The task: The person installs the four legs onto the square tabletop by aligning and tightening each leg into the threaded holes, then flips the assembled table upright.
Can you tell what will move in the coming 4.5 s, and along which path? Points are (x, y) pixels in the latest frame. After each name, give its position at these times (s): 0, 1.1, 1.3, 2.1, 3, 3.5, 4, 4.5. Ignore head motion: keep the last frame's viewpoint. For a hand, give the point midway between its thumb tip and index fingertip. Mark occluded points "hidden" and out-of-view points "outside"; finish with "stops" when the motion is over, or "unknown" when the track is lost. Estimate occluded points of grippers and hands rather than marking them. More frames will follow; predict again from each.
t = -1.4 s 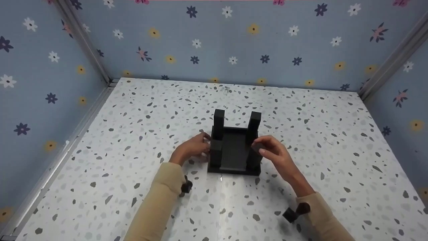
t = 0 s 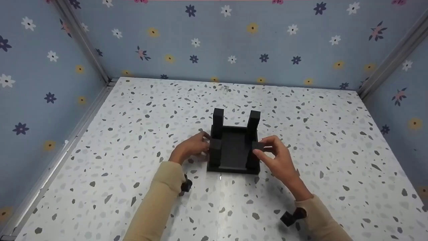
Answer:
black square tabletop with attached legs: (233, 149) (233, 149) (233, 149) (234, 149) (241, 136) (246, 124) (246, 126) (247, 127)
black screw-in table leg: (254, 155) (254, 155) (254, 155) (254, 155) (259, 168) (257, 153) (256, 150) hidden
left hand: (208, 140) (208, 139) (208, 139) (209, 138) (213, 127) (215, 119) stops
right hand: (252, 144) (260, 134) (258, 133) (250, 139) (260, 131) (267, 125) (270, 128) (270, 134)

